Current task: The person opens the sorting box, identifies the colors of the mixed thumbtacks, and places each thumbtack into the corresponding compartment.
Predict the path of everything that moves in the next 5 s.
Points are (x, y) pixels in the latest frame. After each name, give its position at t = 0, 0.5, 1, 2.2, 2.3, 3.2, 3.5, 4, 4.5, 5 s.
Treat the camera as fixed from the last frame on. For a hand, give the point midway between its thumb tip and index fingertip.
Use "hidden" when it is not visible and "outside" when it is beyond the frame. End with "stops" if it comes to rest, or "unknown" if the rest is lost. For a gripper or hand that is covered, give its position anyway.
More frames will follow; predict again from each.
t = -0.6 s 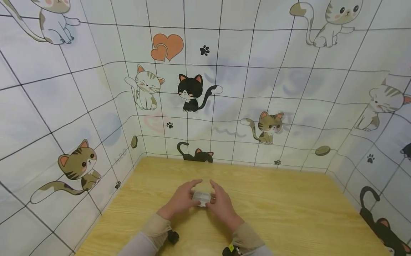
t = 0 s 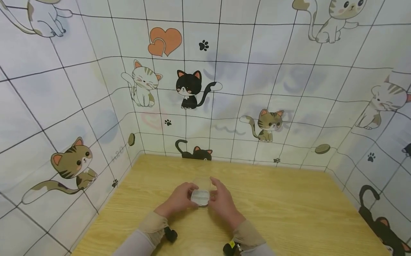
green thumbtack: (223, 197) (223, 197) (223, 197) (224, 195) (225, 195) (226, 188) (228, 186) (231, 183) (233, 183) (227, 184)
right hand: (213, 189) (228, 190) (226, 194) (229, 195) (229, 194) (229, 186) (230, 184) (233, 183) (236, 182) (228, 184)

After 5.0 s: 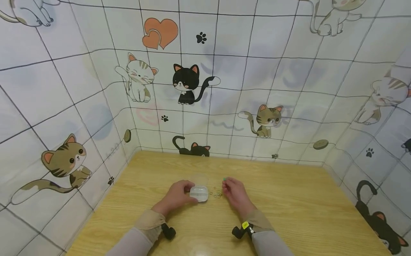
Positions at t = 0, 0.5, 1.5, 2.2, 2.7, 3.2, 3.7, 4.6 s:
green thumbtack: (225, 181) (213, 183) hidden (193, 190) stops
right hand: (226, 180) (214, 183) (201, 186) (202, 185) (208, 183) (217, 180) (221, 183) (217, 187)

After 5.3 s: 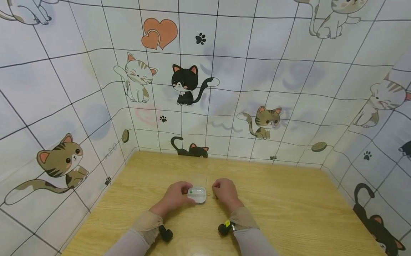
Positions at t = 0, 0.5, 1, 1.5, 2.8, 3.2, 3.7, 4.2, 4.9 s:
red thumbtack: (213, 187) (215, 184) (217, 178) (223, 172) (213, 176) (205, 181) (201, 188) (200, 191) (200, 191)
right hand: (216, 188) (217, 185) (219, 178) (224, 172) (214, 177) (206, 182) (203, 188) (204, 185) (210, 186)

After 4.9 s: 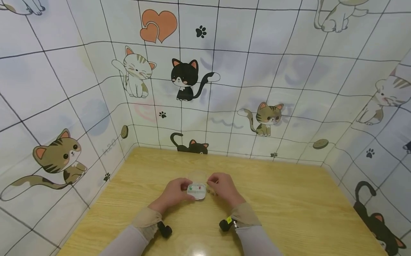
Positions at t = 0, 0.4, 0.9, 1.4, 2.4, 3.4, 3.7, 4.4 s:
blue thumbtack: (217, 191) (217, 191) (217, 191) (215, 190) (217, 180) (220, 170) (221, 169) (204, 178)
right hand: (210, 182) (217, 184) (218, 191) (218, 193) (219, 183) (222, 171) (222, 169) (205, 178)

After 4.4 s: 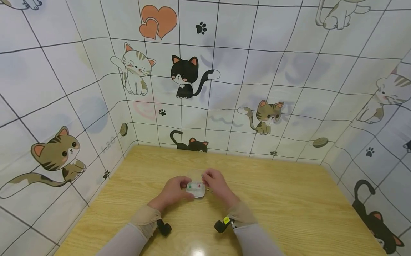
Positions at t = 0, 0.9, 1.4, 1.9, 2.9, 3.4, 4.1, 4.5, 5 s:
blue thumbtack: (204, 176) (194, 187) hidden hidden hidden hidden hidden hidden hidden
dark brown thumbtack: (208, 189) (208, 189) (208, 189) (208, 189) (208, 189) (207, 188) (207, 188) (207, 187) (208, 181)
right hand: (205, 176) (196, 188) (196, 186) (203, 182) (210, 188) (210, 189) (210, 189) (210, 189) (210, 180)

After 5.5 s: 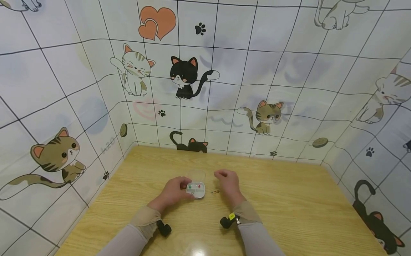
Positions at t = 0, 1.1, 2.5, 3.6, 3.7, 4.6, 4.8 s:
dark brown thumbtack: (215, 174) (224, 171) (200, 189) (200, 194) stops
right hand: (217, 174) (227, 171) (202, 189) (224, 191) (224, 191) (221, 187) (222, 188)

